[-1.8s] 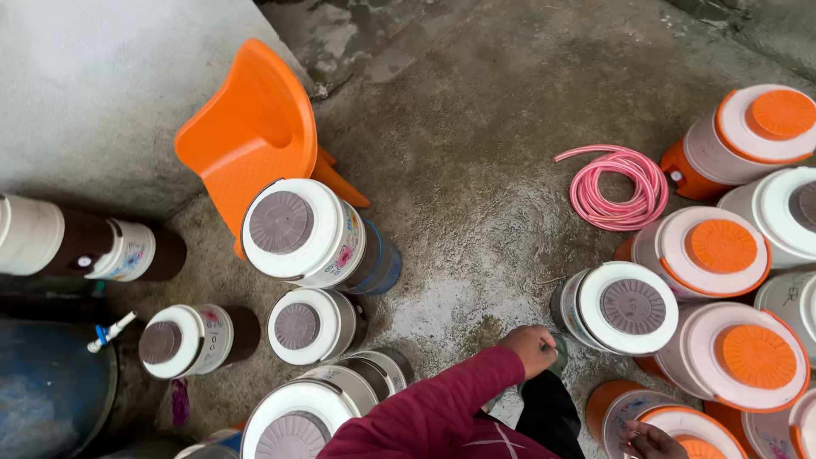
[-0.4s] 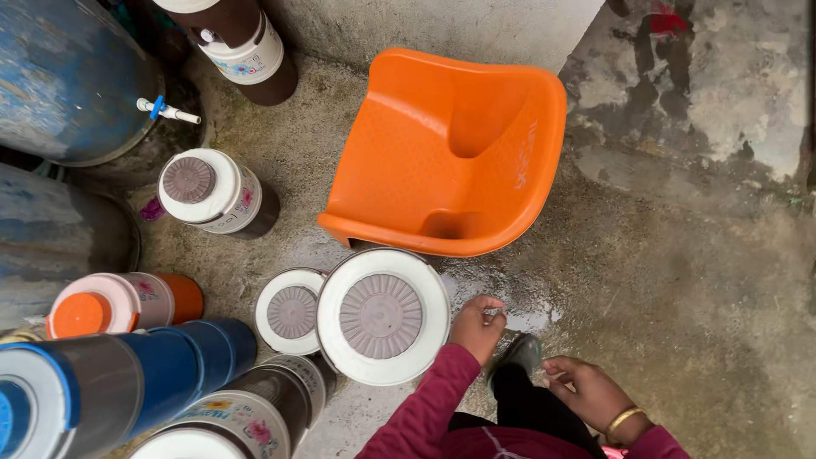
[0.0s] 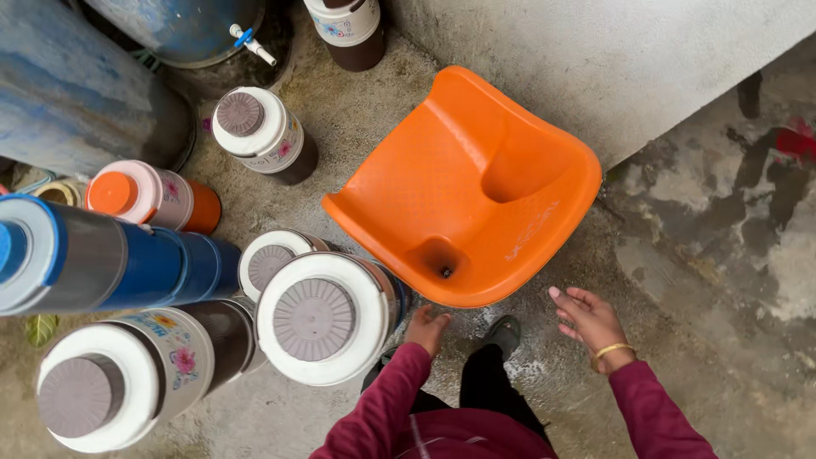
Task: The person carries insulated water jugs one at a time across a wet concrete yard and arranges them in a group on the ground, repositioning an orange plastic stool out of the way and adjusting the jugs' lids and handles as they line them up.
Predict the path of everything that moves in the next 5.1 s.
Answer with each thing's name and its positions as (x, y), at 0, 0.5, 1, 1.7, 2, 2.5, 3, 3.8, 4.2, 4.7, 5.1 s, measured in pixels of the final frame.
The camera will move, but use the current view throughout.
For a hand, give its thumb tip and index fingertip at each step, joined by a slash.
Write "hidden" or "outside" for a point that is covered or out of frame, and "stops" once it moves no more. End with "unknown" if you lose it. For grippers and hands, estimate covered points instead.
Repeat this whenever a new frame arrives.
orange plastic stool with backrest: (465, 191) (465, 191) (576, 208) (635, 234) (604, 213) (558, 164) stops
left hand: (452, 313)/(433, 303) (484, 280)/(459, 284) (564, 310)/(535, 307) (474, 280)/(449, 269) (445, 254)/(425, 243) (376, 231)/(360, 222) (341, 202)/(328, 200) (269, 6)/(257, 6) outside outside outside
right hand: (555, 297)/(563, 295) (530, 227)/(530, 217) (651, 262)/(653, 255) (663, 291)/(678, 285) (569, 268)/(583, 254) (460, 206)/(454, 196) (380, 157)/(374, 155) outside outside outside outside

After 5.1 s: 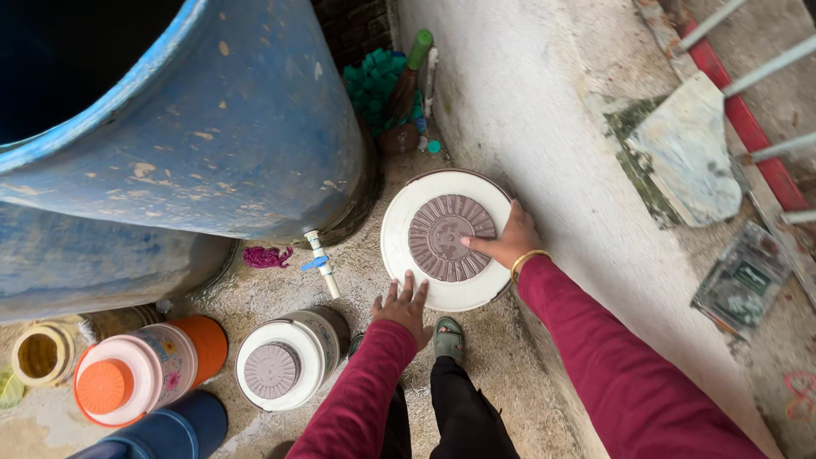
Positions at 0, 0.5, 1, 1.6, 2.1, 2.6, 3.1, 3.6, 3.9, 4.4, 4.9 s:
white and brown insulated jug: (450, 240) (454, 241) (449, 234) (452, 232) (452, 235) (462, 220) (443, 233) (361, 317) (314, 377) (263, 443) outside
left hand: (432, 329)/(424, 277) (439, 310)/(423, 278) (469, 250)/(448, 222) (438, 298)/(440, 284) (404, 284)/(401, 275) (424, 361)/(409, 336) (390, 419)/(381, 403) (367, 433)/(362, 424) outside outside outside
right hand: (464, 243)/(520, 199) (464, 259)/(486, 260) (453, 268)/(461, 284) (482, 254)/(488, 220) (445, 221)/(471, 213) (454, 265)/(484, 269) (452, 266)/(459, 257) (370, 360)/(375, 344) (320, 425)/(317, 409) outside outside

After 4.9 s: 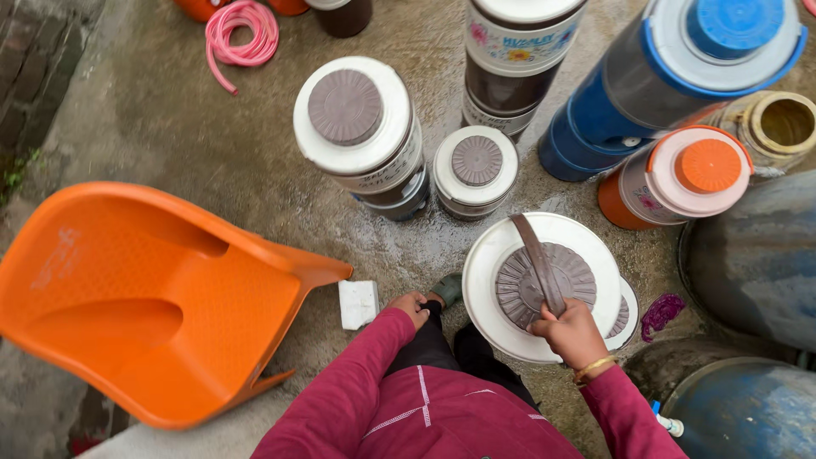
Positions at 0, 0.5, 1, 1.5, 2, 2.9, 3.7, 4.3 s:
white and brown insulated jug: (541, 287) (421, 279) (302, 246) (212, 174) (206, 139) (221, 35) outside outside
left hand: (433, 309)/(428, 296) (391, 338)/(385, 336) (282, 323)/(313, 313) (229, 263)/(254, 252) (219, 235)/(247, 234) (207, 103)/(216, 117) (184, 11)/(179, 16) outside
right hand: (532, 327)/(554, 327) (436, 315)/(448, 303) (274, 283)/(281, 262) (165, 203)/(163, 181) (172, 143)/(173, 126) (197, 43)/(205, 35) outside outside

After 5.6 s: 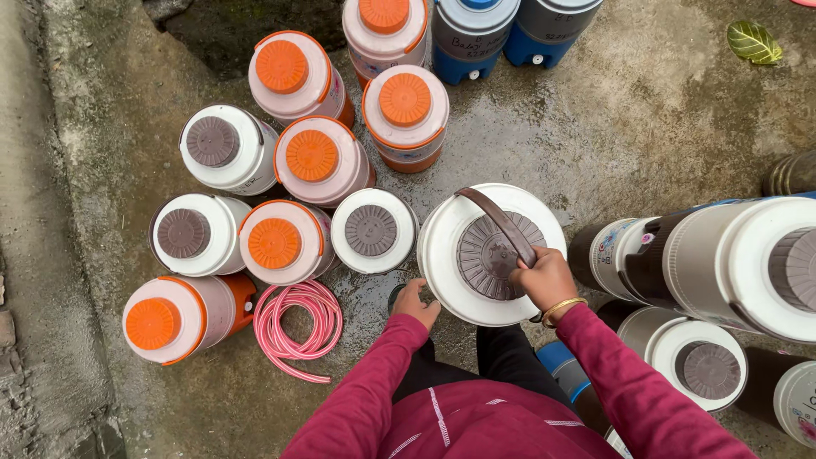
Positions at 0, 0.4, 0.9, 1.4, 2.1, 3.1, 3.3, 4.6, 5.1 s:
white and brown insulated jug: (491, 255) (520, 222) (573, 183) (568, 155) (522, 122) (498, 127) (500, 128) (482, 123) (482, 123)
left hand: (438, 299)/(423, 277) (476, 260)/(458, 247) (476, 230)/(465, 224) (485, 195)/(474, 194) (470, 205)/(461, 203) (469, 225)/(464, 223) (471, 223)/(465, 221) (612, 62)/(612, 68) (691, 76)/(689, 82)
right hand: (514, 272)/(523, 273) (559, 236)/(567, 234) (612, 180)/(620, 175) (602, 135)/(610, 130) (529, 102)/(534, 93) (496, 104)/(502, 107) (502, 105)/(504, 109) (658, 72)/(637, 83) (718, 106)/(699, 110)

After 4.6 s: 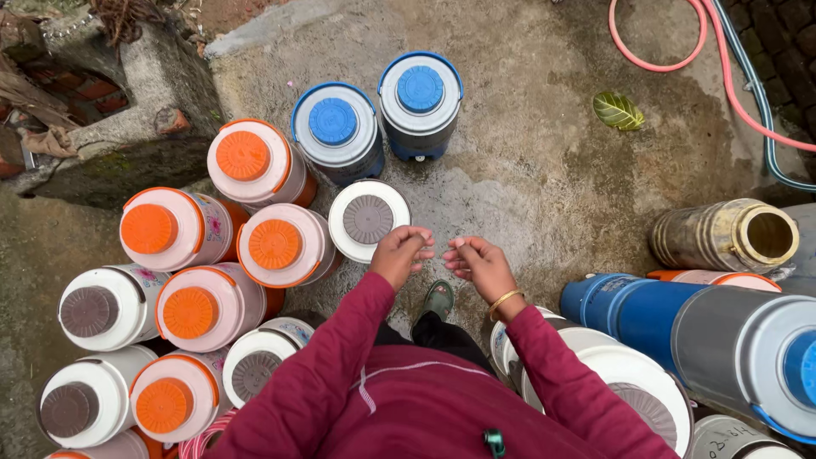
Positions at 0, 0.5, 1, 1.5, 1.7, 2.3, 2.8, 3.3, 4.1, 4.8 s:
left hand: (420, 237)/(426, 235) (478, 260)/(482, 259) (460, 427)/(464, 427) outside outside outside outside outside outside outside
right hand: (463, 241)/(452, 246) (505, 286)/(497, 281) outside outside outside outside outside outside outside outside

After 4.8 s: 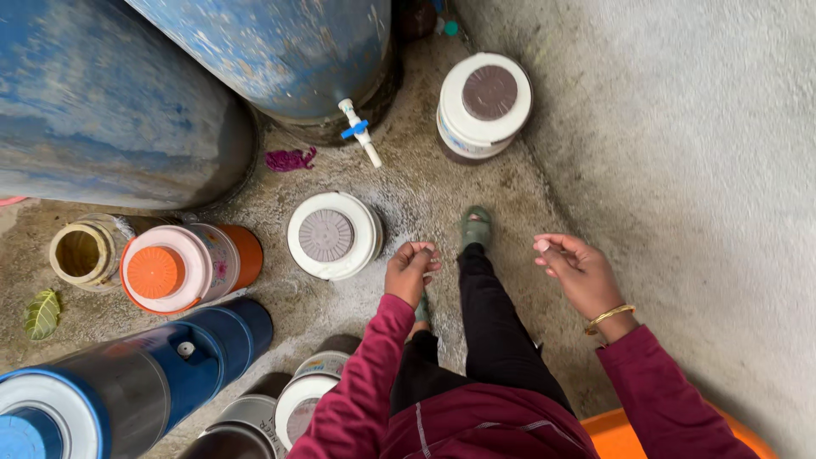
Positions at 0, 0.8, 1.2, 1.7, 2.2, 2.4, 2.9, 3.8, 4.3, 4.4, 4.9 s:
white and brown insulated jug: (483, 107) (483, 107) (486, 128) (487, 130) (485, 125) (486, 121) (484, 128) (464, 160) (440, 152) (431, 153) (373, 161)
left hand: (427, 249)/(431, 248) (445, 154)/(449, 156) (441, 142)/(446, 146) (447, 133)/(452, 140) (445, 136)/(450, 143) (444, 140)/(449, 146) (435, 143)/(440, 149) (407, 153)/(414, 154) (348, 168)/(358, 163) (331, 180)/(343, 175) (269, 232)/(279, 222)
right hand: (544, 248)/(536, 240) (490, 128)/(500, 121) (494, 98)/(527, 78) (497, 95)/(522, 88) (476, 90)/(479, 95) (460, 87)/(470, 98) (469, 115)/(483, 97) (463, 161)/(470, 143) (433, 167)/(435, 142) (419, 167)/(424, 140) (352, 183)/(347, 156)

